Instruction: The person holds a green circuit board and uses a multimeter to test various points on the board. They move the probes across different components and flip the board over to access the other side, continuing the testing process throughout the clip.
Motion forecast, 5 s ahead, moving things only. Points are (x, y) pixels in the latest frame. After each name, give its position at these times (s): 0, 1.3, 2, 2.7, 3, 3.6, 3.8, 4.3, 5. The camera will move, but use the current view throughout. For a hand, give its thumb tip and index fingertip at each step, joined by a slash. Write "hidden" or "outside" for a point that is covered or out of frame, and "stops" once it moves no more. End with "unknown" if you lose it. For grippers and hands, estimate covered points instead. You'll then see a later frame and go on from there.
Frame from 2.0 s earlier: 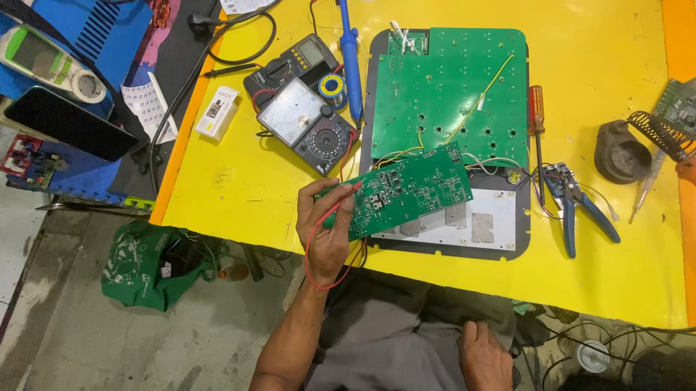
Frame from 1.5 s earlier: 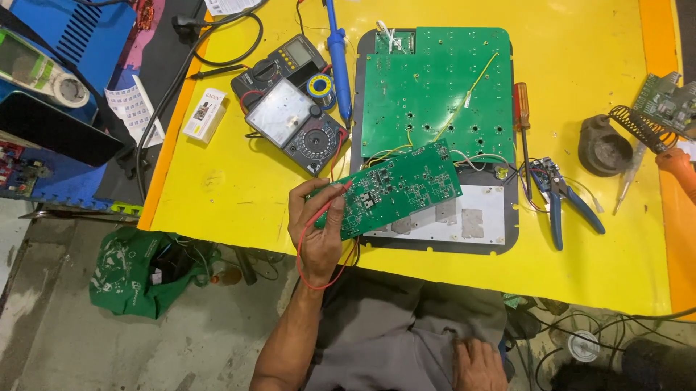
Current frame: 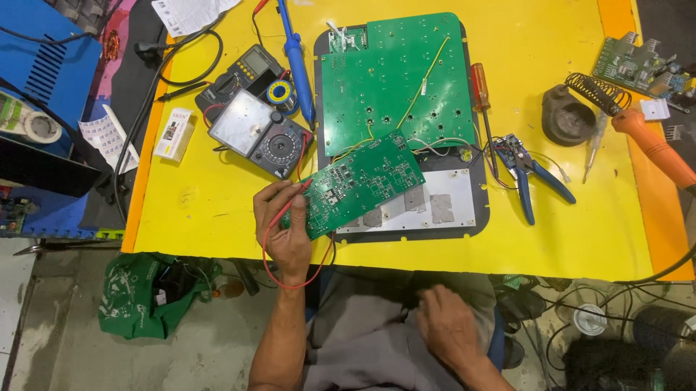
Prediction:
red multimeter probe: (293, 199) (293, 199) (324, 210) (319, 210) (320, 208) stops
black multimeter probe: hidden (428, 261) (400, 211) (378, 221) stops
left hand: (299, 199)/(299, 188) (297, 198)/(298, 183) (335, 209)/(333, 195) (330, 209)/(328, 194) (332, 207)/(331, 193) stops
right hand: (420, 308)/(423, 301) (413, 267)/(393, 269) (384, 204)/(380, 190) (358, 213)/(358, 202) stops

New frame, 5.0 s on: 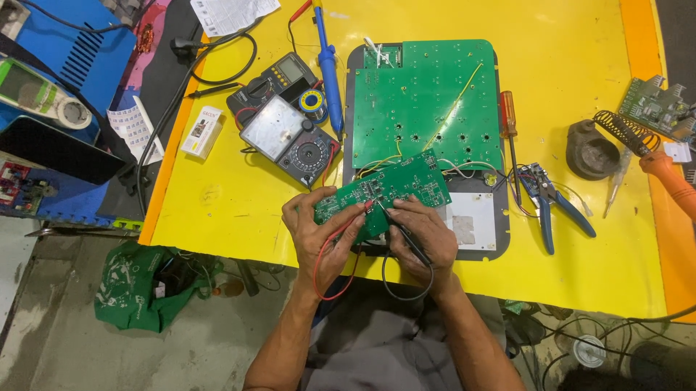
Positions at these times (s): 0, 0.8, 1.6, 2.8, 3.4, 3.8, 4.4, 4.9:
red multimeter probe: (352, 218) (349, 214) (348, 214) (346, 210) stops
black multimeter probe: (409, 238) (401, 233) (399, 232) (396, 231) (396, 230) (396, 231) (397, 232) (395, 226)
left hand: (361, 218)/(363, 205) (360, 215)/(360, 198) (359, 213)/(359, 197) (358, 207)/(358, 191) stops
right hand: (388, 227)/(389, 216) (382, 223)/(383, 211) (382, 222)/(381, 210) (378, 216)/(381, 205) (378, 215)/(379, 205) (378, 215)/(378, 204) (375, 214)/(376, 201) (376, 208)/(378, 199)

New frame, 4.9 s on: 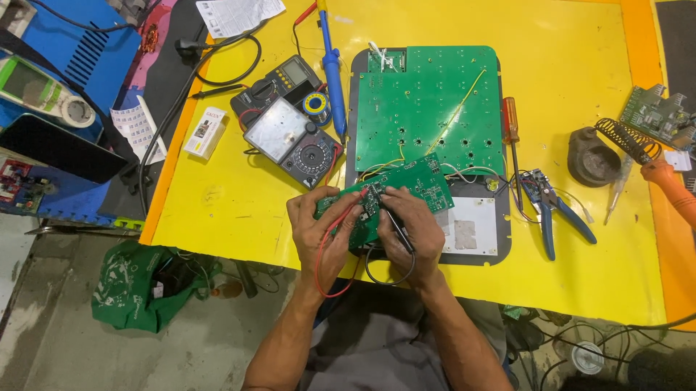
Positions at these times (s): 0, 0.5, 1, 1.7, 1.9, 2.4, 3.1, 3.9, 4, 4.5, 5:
narrow green circuit board: (383, 199) (383, 199) (382, 199) (382, 199) (382, 199) (383, 199) (382, 199) (382, 198) (382, 198) (370, 206) (373, 206)
red multimeter probe: (347, 211) (346, 211) (346, 211) (346, 211) (346, 211) (346, 210) (343, 211) (345, 210) (345, 211) (320, 213) (329, 214)
black multimeter probe: (398, 229) (399, 228) (398, 228) (398, 228) (398, 228) (398, 228) (399, 229) (398, 227) (397, 227) (437, 223) (436, 229)
left hand: (357, 208)/(357, 193) (356, 207)/(358, 192) (355, 207)/(357, 193) (356, 207)/(357, 193) (356, 207)/(356, 192) (356, 207)/(357, 192) (354, 208)/(355, 193) (355, 207)/(356, 192) (355, 207)/(356, 192) (329, 210)/(329, 196) (340, 212)/(339, 199)
right hand: (379, 211)/(381, 202) (379, 210)/(380, 201) (379, 211)/(379, 202) (379, 209)/(380, 202) (379, 210)/(380, 203) (379, 210)/(380, 202) (381, 211)/(382, 202) (379, 211)/(380, 202) (379, 211)/(380, 202) (425, 201)/(430, 182) (422, 210)/(427, 194)

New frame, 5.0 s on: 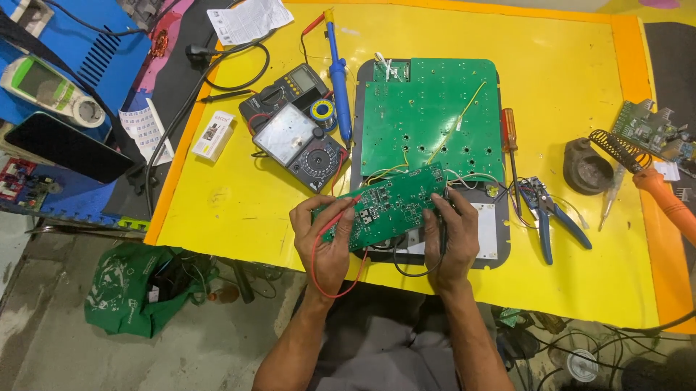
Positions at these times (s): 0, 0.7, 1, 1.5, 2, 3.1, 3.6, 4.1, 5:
red multimeter probe: (340, 214) (318, 183) (312, 179) (321, 191) (335, 203) stops
black multimeter probe: (443, 230) (438, 240) (442, 238) (432, 236) (398, 236) (392, 229) stops
left hand: (351, 212)/(351, 199) (328, 178)/(329, 166) (323, 174)/(322, 164) (330, 187)/(331, 178) (348, 198)/(349, 192) stops
right hand: (429, 212)/(435, 197) (421, 221)/(425, 207) (426, 218)/(431, 207) (412, 220)/(420, 205) (381, 220)/(387, 207) (371, 212)/(376, 203) stops

